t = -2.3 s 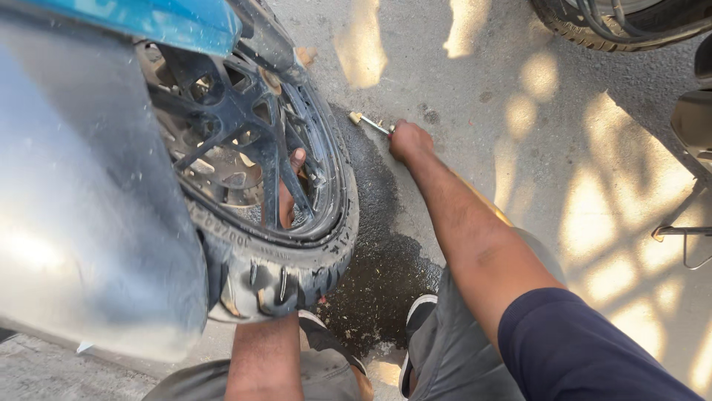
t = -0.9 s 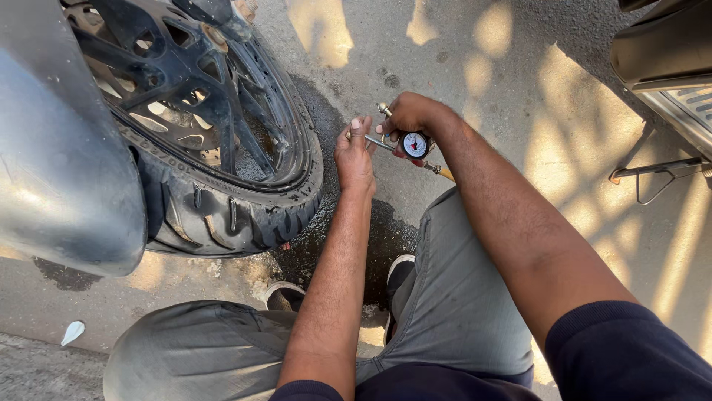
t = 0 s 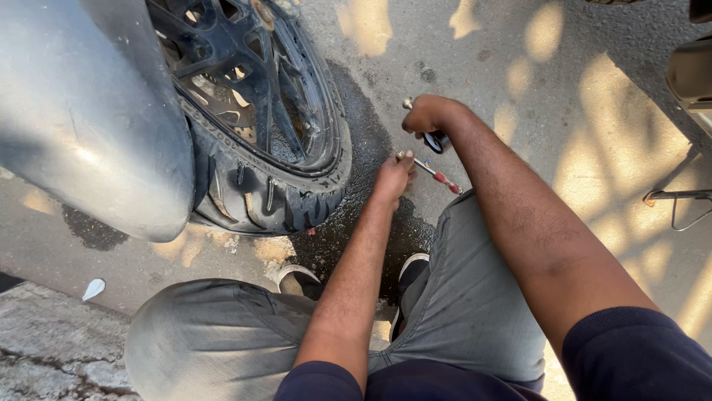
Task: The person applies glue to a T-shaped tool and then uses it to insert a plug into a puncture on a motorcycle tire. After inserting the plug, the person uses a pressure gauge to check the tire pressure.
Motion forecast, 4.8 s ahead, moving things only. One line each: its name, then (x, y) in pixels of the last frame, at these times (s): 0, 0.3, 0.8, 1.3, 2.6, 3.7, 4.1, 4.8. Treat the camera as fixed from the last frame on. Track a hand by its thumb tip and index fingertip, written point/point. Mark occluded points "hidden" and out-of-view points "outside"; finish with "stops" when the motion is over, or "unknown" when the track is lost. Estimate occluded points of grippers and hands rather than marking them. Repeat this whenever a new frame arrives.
round dial tire pressure gauge: (434, 139) (360, 116) (328, 105) (322, 88) (406, 223) (322, 124) (323, 126) (406, 140)
yellow air hose with metal inflator nozzle: (438, 176) (421, 179) stops
left hand: (409, 154)/(411, 159) (295, 172)/(312, 177) (270, 121)/(289, 122) (271, 125)/(289, 125) (236, 138)/(251, 136) (221, 142)/(234, 139) (223, 141)/(235, 136) (230, 137)/(240, 133)
right hand: (409, 129)/(415, 133) (335, 112)/(350, 113) (305, 79)/(305, 92) (305, 57)/(296, 75) (378, 257)/(356, 232) (328, 124)/(306, 114) (329, 121)/(313, 117) (384, 130)/(376, 123)

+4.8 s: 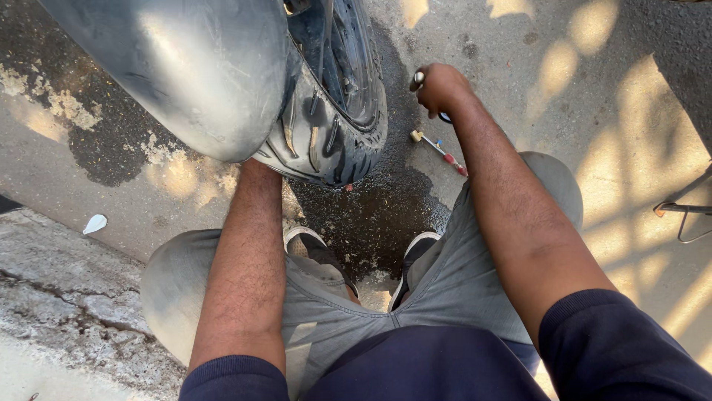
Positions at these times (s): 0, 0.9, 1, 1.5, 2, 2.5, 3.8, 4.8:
round dial tire pressure gauge: (443, 114) (458, 141) (454, 140) (508, 180) outside outside outside outside
yellow air hose with metal inflator nozzle: (448, 158) (487, 187) (493, 192) (516, 209) (469, 369) outside (415, 313) (658, 355)
left hand: (266, 81)/(274, 80) (286, 113)/(267, 105) (284, 113)/(266, 103) (329, 245)/(314, 226) outside/(477, 387) outside outside outside
right hand: (422, 99)/(414, 92) (414, 133)/(417, 129) (412, 128)/(414, 129) (451, 164)/(455, 151) outside outside outside outside

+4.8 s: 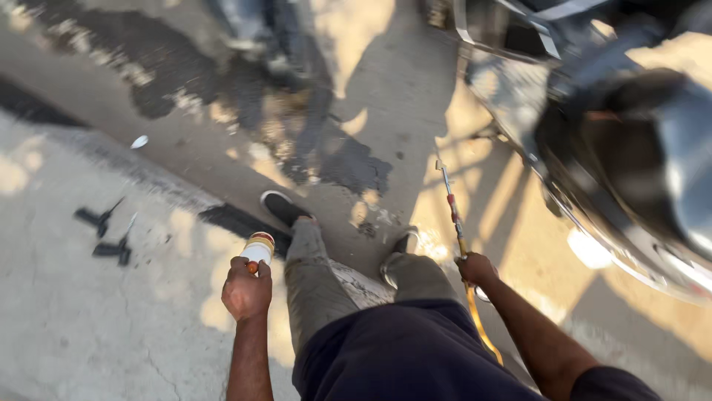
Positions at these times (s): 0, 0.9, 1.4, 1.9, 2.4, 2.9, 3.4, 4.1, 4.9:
round dial tire pressure gauge: (481, 292) outside (619, 381) (668, 387) (687, 386) outside outside outside outside
yellow air hose with metal inflator nozzle: (452, 203) (511, 379) (552, 324) stops
plastic bottle with orange cap: (257, 252) (535, 268) (560, 323) (473, 362) outside outside outside hidden hidden
black Activa scooter: (590, 123) (590, 123) (590, 123) (590, 123) (590, 123) (590, 123) (590, 123) (589, 124) (575, 115)
left hand: (260, 262)/(245, 262) (578, 296)/(575, 281) (605, 348)/(597, 335) (509, 393)/(490, 387) outside outside (544, 376)/(511, 371) (532, 76)/(514, 55) (490, 51)/(477, 47)
right hand: (454, 259)/(465, 267) outside (619, 382)/(612, 372) (628, 368)/(623, 357) (633, 369)/(629, 359) (665, 367)/(664, 361) (683, 383)/(678, 384) outside outside

